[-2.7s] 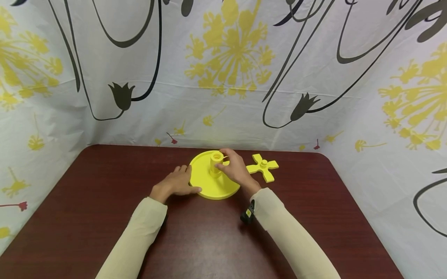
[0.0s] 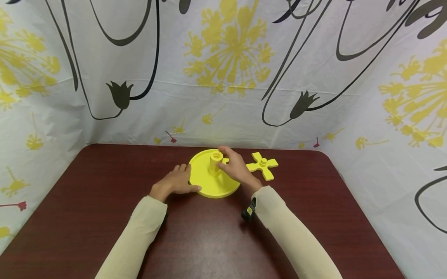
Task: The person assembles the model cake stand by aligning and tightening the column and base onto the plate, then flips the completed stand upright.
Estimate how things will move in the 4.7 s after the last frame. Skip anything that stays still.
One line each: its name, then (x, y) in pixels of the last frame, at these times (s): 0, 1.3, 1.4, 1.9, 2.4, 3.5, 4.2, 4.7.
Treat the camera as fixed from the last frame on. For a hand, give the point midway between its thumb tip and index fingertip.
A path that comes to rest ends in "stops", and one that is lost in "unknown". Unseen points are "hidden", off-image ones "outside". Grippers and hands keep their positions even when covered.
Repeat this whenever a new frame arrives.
right hand: (221, 156) (220, 156) (220, 156) (220, 157) (220, 157) (221, 157) (250, 149) (276, 158)

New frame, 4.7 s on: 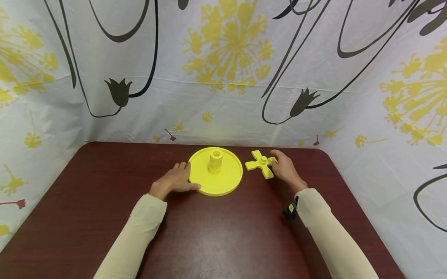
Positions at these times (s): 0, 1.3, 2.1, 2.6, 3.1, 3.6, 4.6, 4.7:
yellow cross-shaped base: (262, 163) (259, 164) (256, 155) (241, 151) (226, 149) (217, 146) stops
right hand: (276, 155) (274, 169) (268, 152) (250, 142) (229, 141) (219, 148) (230, 142) (229, 143)

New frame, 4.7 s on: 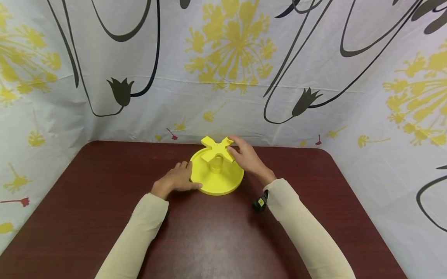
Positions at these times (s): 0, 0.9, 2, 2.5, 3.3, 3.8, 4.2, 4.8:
right hand: (231, 142) (233, 148) (233, 146) (232, 149) (231, 150) (233, 145) (234, 148) (232, 152)

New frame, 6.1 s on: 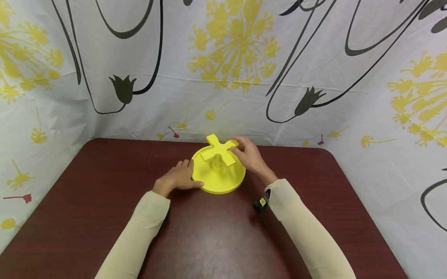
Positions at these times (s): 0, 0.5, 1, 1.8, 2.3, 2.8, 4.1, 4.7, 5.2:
right hand: (234, 143) (236, 147) (234, 152) (235, 147) (235, 145) (234, 151) (235, 144) (235, 148) (233, 154)

